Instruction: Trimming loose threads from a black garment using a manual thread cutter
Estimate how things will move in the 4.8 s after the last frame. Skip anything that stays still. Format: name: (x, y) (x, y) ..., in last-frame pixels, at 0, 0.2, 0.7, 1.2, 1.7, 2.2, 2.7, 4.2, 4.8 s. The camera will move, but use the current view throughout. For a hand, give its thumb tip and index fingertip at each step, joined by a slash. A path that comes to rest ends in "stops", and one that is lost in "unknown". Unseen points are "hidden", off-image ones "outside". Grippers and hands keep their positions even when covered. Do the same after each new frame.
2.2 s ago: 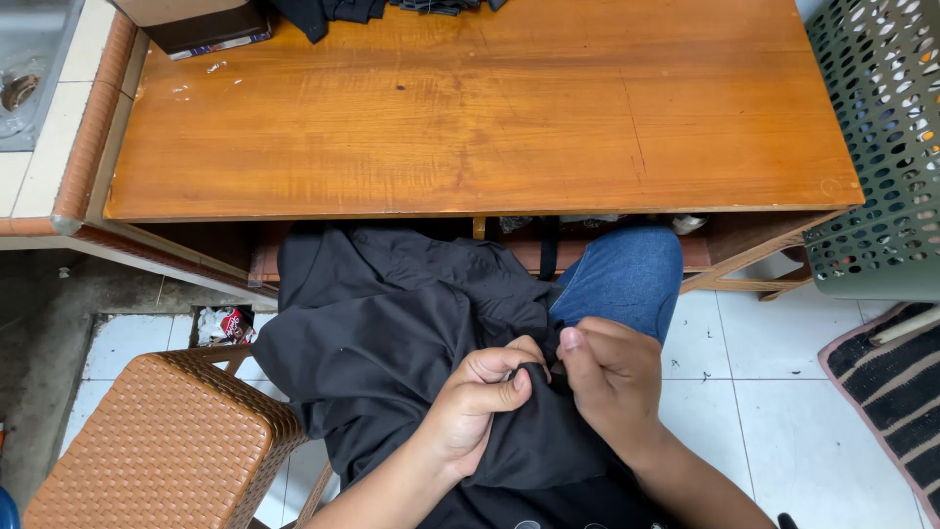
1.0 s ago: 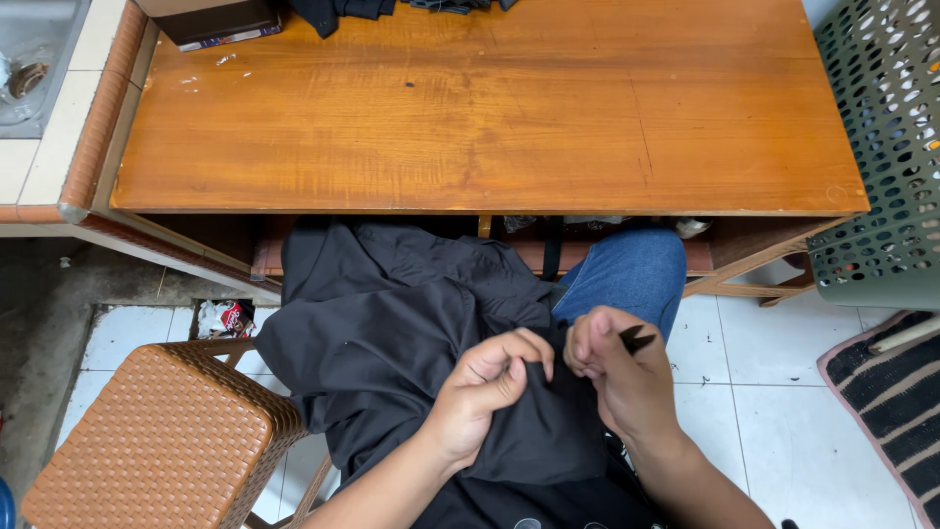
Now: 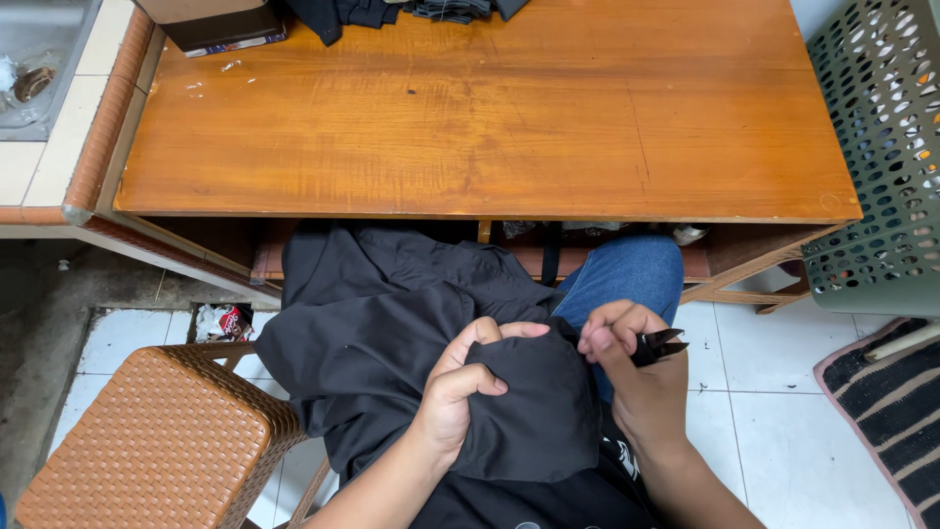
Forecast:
black thread cutter: (655, 347) (625, 343) (634, 348) (641, 336) (643, 388) (647, 451) (649, 448) (570, 408) (568, 409)
left hand: (501, 390)/(487, 367) (513, 396)/(498, 376) (511, 392)/(497, 369) (514, 392)/(502, 372) (507, 399)/(495, 373) (561, 406)/(572, 381) (538, 389)/(552, 392) (547, 403)/(553, 405) (550, 404)/(553, 407)
right hand: (594, 328)/(625, 359) (556, 349)/(608, 354) (571, 335)/(615, 360) (578, 320)/(615, 356) (559, 383)/(615, 396) (569, 399)/(613, 432) (603, 451)/(618, 438) (582, 374)/(599, 411) (580, 374)/(596, 410)

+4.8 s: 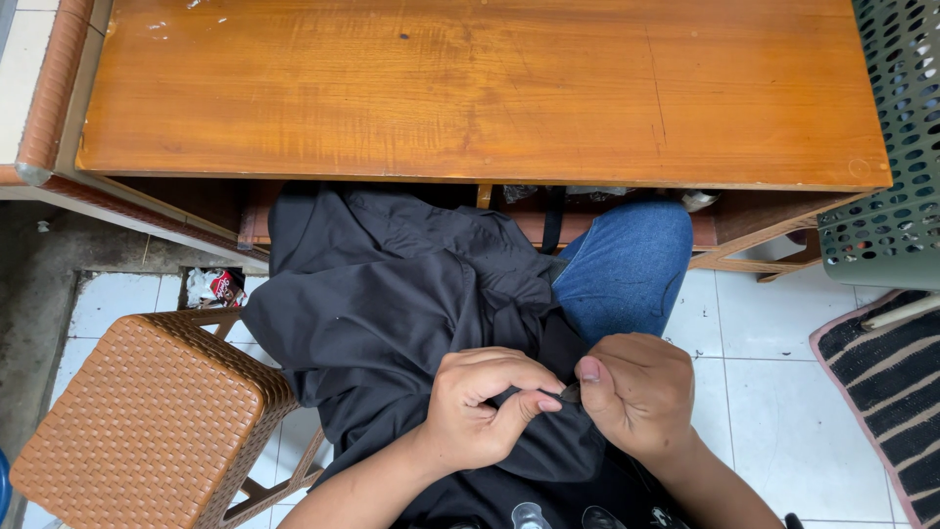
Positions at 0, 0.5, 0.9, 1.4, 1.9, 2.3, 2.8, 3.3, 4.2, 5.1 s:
black garment: (411, 326) (407, 328) (407, 327) (403, 331) (387, 342) (376, 339) (376, 349) (379, 349) (388, 339) (381, 340)
black thread cutter: (574, 394) (573, 395) (602, 380) (639, 363) (568, 404) (588, 342) (640, 325) (587, 373) (578, 353) (612, 331)
left hand: (557, 392)/(559, 393) (556, 394)/(558, 395) (558, 395)/(560, 386) (516, 328)/(517, 326) (382, 296)/(391, 281) (365, 302)/(379, 299) (379, 315)/(400, 302) (407, 323)/(411, 304) (428, 322)/(430, 297) (507, 404)/(488, 387)
right hand: (589, 358)/(604, 395) (590, 360)/(602, 393) (598, 345)/(588, 395) (693, 347)/(624, 378) (510, 392)/(561, 415) (505, 353)/(549, 325) (606, 293)/(633, 331) (530, 368)/(568, 393) (542, 363)/(567, 372) (560, 337)/(609, 344)

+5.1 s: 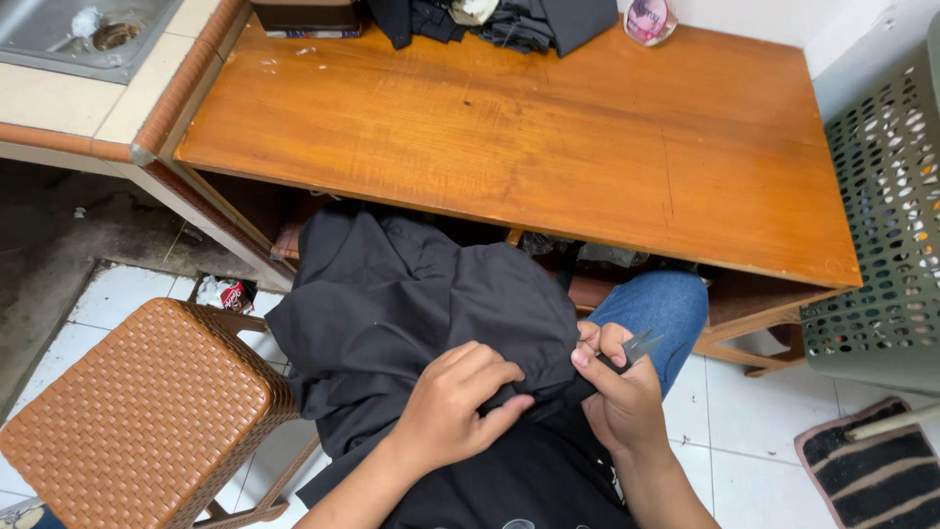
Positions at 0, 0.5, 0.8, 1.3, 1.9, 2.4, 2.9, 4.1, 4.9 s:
black garment: (426, 331) (434, 326) (440, 326) (432, 324) (430, 329) (428, 326) (426, 320) (460, 322) (465, 321)
black thread cutter: (623, 356) (640, 351) (667, 358) (662, 366) (648, 392) (641, 400) (635, 387) (566, 463) (576, 455)
left hand: (533, 395)/(518, 378) (443, 325)/(440, 336) (468, 342)/(473, 350) (446, 337)/(463, 327) (395, 321)/(401, 322) (408, 326)/(414, 314) (461, 340)/(453, 318) (529, 396)/(526, 356) (537, 396)/(534, 362)
right hand: (577, 357)/(619, 367) (592, 345)/(631, 359) (617, 348)/(656, 366) (626, 349)/(651, 372) (589, 362)/(626, 401) (584, 366)/(622, 408) (584, 361)/(617, 400) (565, 435)/(558, 488) (574, 422)/(571, 477)

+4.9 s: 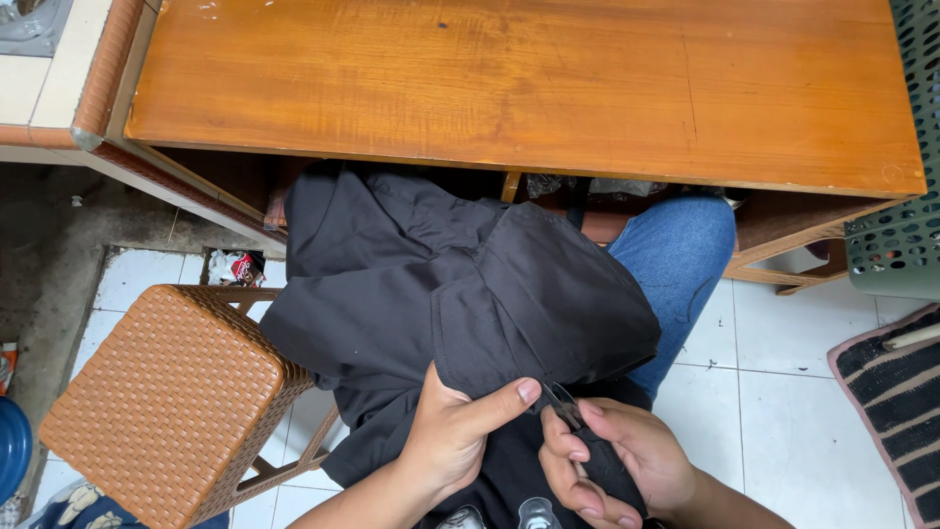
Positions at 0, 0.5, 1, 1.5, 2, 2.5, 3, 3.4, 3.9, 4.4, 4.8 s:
left hand: (536, 381)/(531, 339) (534, 381)/(530, 339) (534, 382)/(530, 340) (537, 380)/(529, 336) (539, 383)/(535, 357) (540, 384)/(535, 373) stops
right hand: (581, 403)/(581, 461) (581, 402)/(582, 457) (577, 402)/(582, 454) (579, 405)/(582, 454) (579, 397)/(580, 449) (577, 399)/(577, 448) stops

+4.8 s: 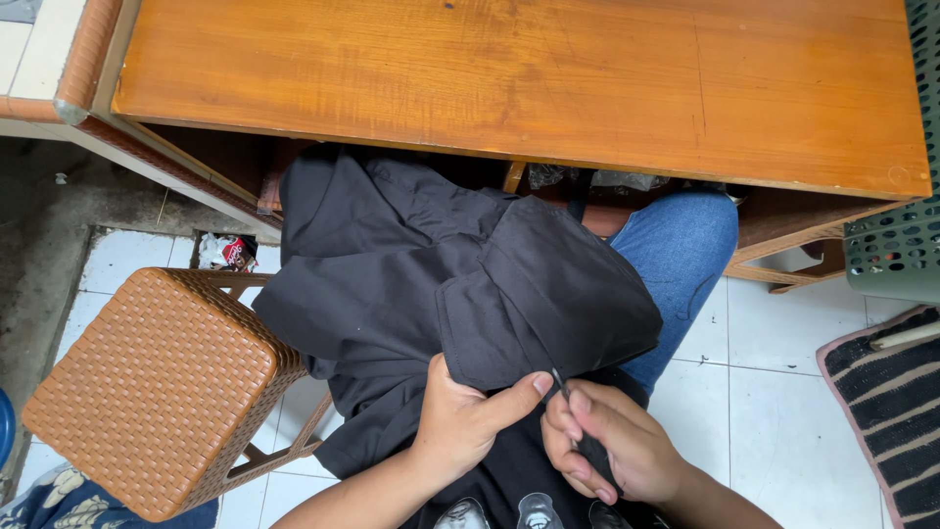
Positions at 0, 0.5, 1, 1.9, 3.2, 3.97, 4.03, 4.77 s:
black garment: (448, 294) (426, 291) (433, 305) (427, 303) (471, 306) (451, 257) (452, 259) (494, 363)
black thread cutter: (583, 429) (684, 370) (570, 403) (567, 396) (890, 297) hidden hidden hidden
left hand: (544, 376)/(540, 371) (443, 296)/(427, 290) (323, 274)/(327, 303) (473, 409)/(486, 338) (204, 267)/(216, 254) (356, 221)/(351, 181) (341, 207)/(345, 190) (310, 259)/(333, 250)
right hand: (574, 391)/(575, 438) (651, 348)/(677, 374) (513, 414)/(570, 407) (517, 392)/(572, 402) (835, 259)/(856, 310) (556, 292)/(587, 295) (557, 290)/(586, 294) unknown

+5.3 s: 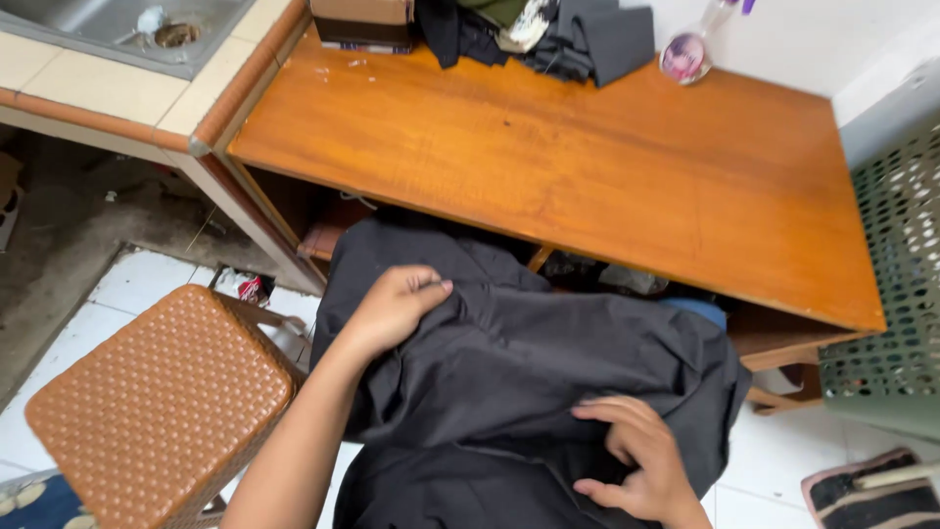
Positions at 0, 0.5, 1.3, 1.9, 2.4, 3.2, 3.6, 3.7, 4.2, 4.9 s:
black garment: (521, 353) (502, 350) (559, 364) (518, 336) (516, 339) (513, 343) (529, 344) (533, 338) (524, 332) (510, 325)
black thread cutter: hidden (760, 446) hidden hidden (533, 446) (570, 421) (586, 409) (574, 414) (606, 450) (620, 411)
left hand: (451, 280)/(430, 300) (339, 213)/(336, 231) (438, 262)/(422, 269) (441, 311)/(449, 301) (460, 351)/(471, 331) (465, 353)/(465, 328) (511, 345)/(485, 324) (525, 343)/(487, 358) (532, 369)/(531, 356) (535, 407)/(545, 400)
right hand: (592, 460)/(639, 458) (718, 413)/(744, 440) unknown

